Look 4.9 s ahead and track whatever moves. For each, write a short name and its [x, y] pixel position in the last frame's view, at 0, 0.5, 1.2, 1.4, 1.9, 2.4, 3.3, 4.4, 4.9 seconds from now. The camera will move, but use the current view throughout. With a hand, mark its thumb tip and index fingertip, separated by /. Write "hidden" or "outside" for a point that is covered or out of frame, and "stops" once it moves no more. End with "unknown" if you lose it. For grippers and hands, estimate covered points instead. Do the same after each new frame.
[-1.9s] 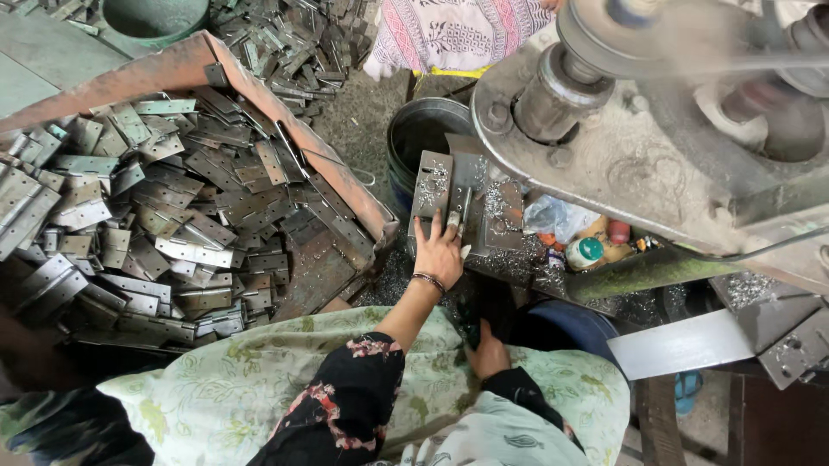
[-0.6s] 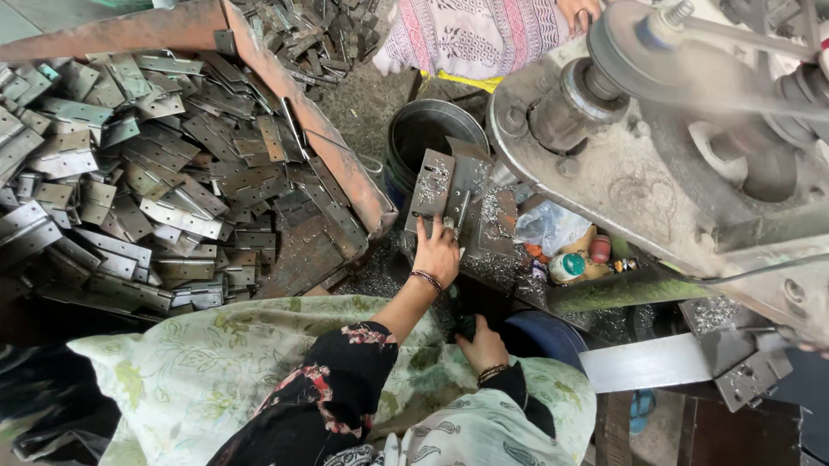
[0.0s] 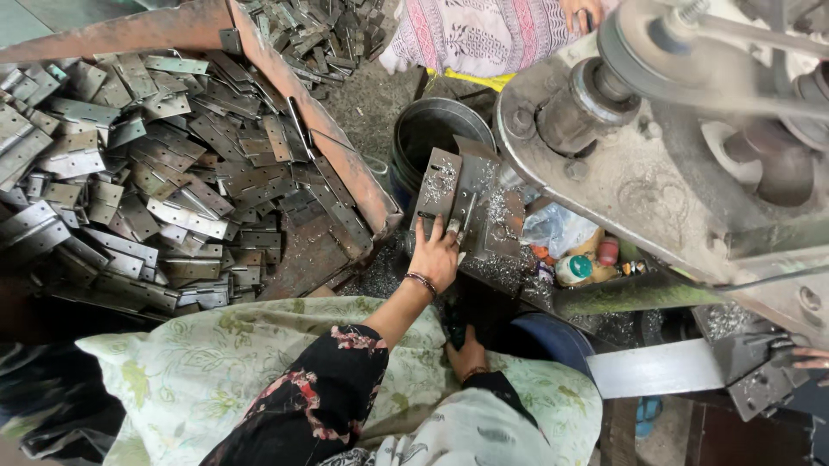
steel hinge: [462, 217] [467, 199] [474, 184] [473, 182] [475, 168] stops
steel hinge: hidden hidden hidden hidden hidden hidden [298, 197] [469, 228] [464, 223]
green-handled machine lever: [455, 328] [457, 326] [457, 328] [456, 329] [458, 326] [464, 324] [466, 313] [467, 325] [466, 326]
left hand: [452, 255]/[452, 241] [459, 235]/[455, 223] [468, 219]/[464, 208] [466, 221]/[466, 206] [468, 199]/[465, 189] [429, 224]/[430, 207] [299, 196]/[283, 192] [461, 270]/[464, 256] [455, 264]/[457, 250]

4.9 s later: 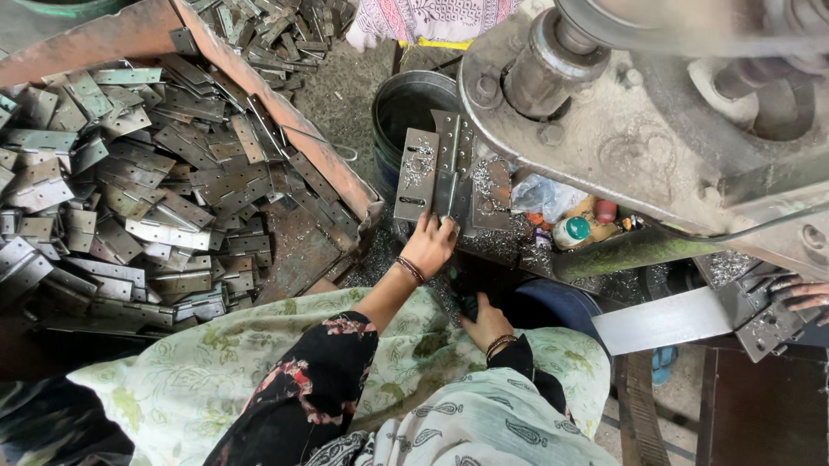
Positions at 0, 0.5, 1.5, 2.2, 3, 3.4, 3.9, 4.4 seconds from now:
steel hinge: [451, 199] [450, 190] [451, 171] [451, 149] [455, 144] [457, 143] [455, 140] [450, 150]
left hand: [446, 243]/[447, 229] [445, 232]/[447, 211] [446, 206]/[444, 195] [449, 186]/[445, 177] [448, 175]/[443, 167] [448, 174]/[444, 164] [446, 174]/[442, 166] [442, 191]/[439, 177]

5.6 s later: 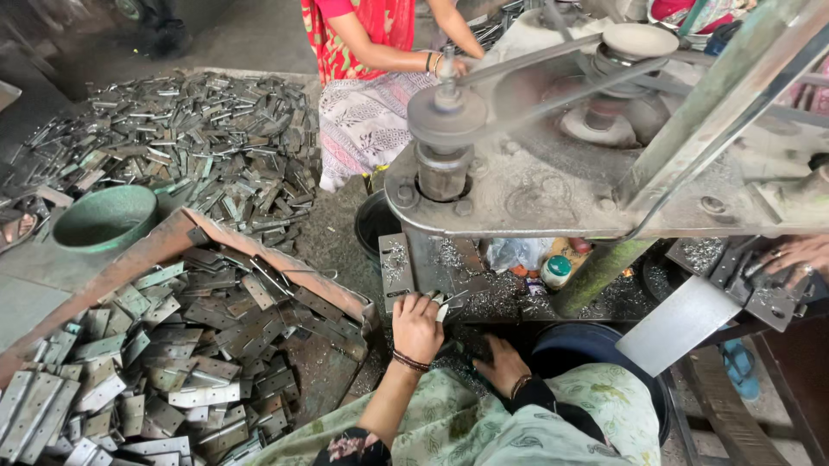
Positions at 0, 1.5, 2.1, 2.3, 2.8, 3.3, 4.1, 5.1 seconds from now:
steel hinge: [438, 303] [427, 273] [423, 266] [426, 261] [428, 263] [426, 260] [424, 243] [423, 235]
green-handled machine lever: [477, 347] [473, 371] [475, 367] [475, 371] [483, 370] [479, 376] [486, 373] [491, 356]
left hand: [434, 320]/[434, 305] [423, 309]/[426, 295] [425, 300]/[422, 290] [428, 295]/[424, 287] [433, 297]/[428, 291] [432, 294]/[428, 284] [427, 271]/[424, 259] [329, 307]/[318, 298]
right hand: [471, 357]/[484, 327] [470, 386]/[479, 346] [472, 389]/[481, 351] [473, 387]/[483, 351] [476, 390]/[486, 354] [472, 386]/[483, 349] [472, 388]/[483, 355] [491, 378]/[498, 350]

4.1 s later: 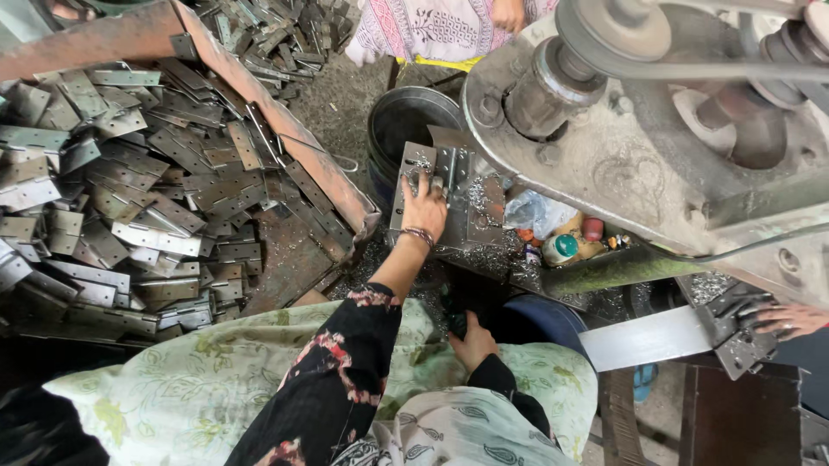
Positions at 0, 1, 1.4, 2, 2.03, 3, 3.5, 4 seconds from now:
steel hinge: [449, 171] [451, 161] [451, 161] [451, 161] [451, 161] [451, 161] [453, 154] [452, 150]
steel hinge: hidden hidden hidden [248, 190] [251, 187] [449, 233] [448, 207] [445, 203]
green-handled machine lever: [456, 322] [464, 306] [458, 304] [456, 304] [457, 305] [457, 320] [458, 317] [447, 323]
left hand: [442, 203]/[442, 189] [324, 201]/[315, 186] [275, 169]/[239, 168] [252, 194]/[219, 176] [249, 194]/[217, 174] [452, 287]/[465, 276] [437, 254]/[437, 237] [435, 245]/[436, 227]
right hand: [437, 331]/[459, 304] [457, 326]/[472, 303] [457, 321]/[475, 294] [452, 323]/[471, 296] [452, 322]/[471, 296] [452, 335]/[470, 310] [452, 333]/[469, 306] [443, 329]/[465, 299]

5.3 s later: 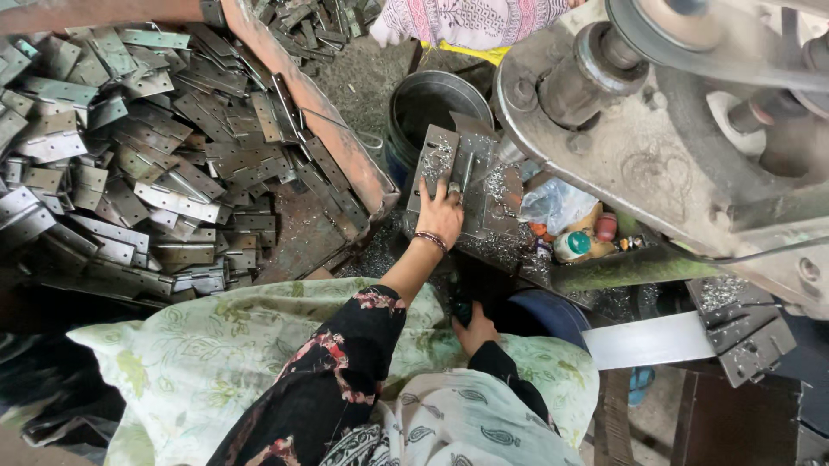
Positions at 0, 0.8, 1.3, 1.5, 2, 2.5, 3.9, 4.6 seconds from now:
steel hinge: [465, 176] [472, 158] [475, 146] [476, 144] [444, 222] [460, 223] [462, 192] [468, 178]
green-handled machine lever: [461, 309] [466, 309] [455, 300] [456, 302] [468, 307] [477, 297] [455, 308] [458, 310]
left hand: [460, 210]/[456, 198] [462, 194]/[461, 183] [466, 174]/[462, 166] [463, 174]/[461, 166] [443, 239]/[446, 223] [458, 240]/[464, 224] [445, 228]/[448, 215] [458, 213]/[453, 201]
right hand: [446, 314]/[470, 292] [448, 315]/[471, 293] [450, 312]/[472, 293] [451, 311]/[474, 292] [454, 318]/[477, 296] [465, 288]/[482, 273] [449, 312]/[474, 280] [450, 321]/[475, 288]

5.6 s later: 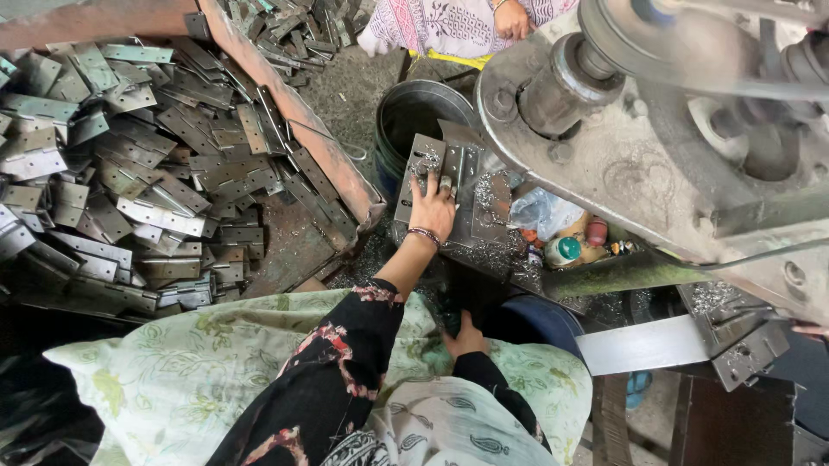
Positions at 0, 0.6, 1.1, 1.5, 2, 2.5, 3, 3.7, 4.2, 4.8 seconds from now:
steel hinge: [459, 170] [461, 156] [459, 157] [459, 157] [459, 157] [459, 157] [459, 157] [457, 154] stops
steel hinge: hidden hidden hidden hidden [298, 185] [290, 192] [408, 219] [450, 208] stops
green-handled machine lever: [451, 320] [447, 320] [461, 304] [460, 303] [458, 299] [457, 301] [456, 317] [456, 317] [448, 322] [439, 318]
left hand: [449, 208]/[446, 198] [445, 210]/[444, 196] [372, 223]/[363, 207] [325, 208]/[317, 198] [317, 196]/[283, 190] [310, 204]/[281, 195] [425, 255]/[406, 226] [444, 249]/[459, 232] [440, 247]/[457, 231] [433, 247]/[451, 226]
right hand: [439, 326]/[463, 299] [442, 326]/[463, 303] [453, 325]/[471, 302] [458, 322]/[474, 299] [457, 319]/[474, 295] [452, 321]/[468, 297] [450, 329]/[470, 301] [441, 332]/[465, 305] [436, 327]/[462, 301] [437, 327]/[462, 308]

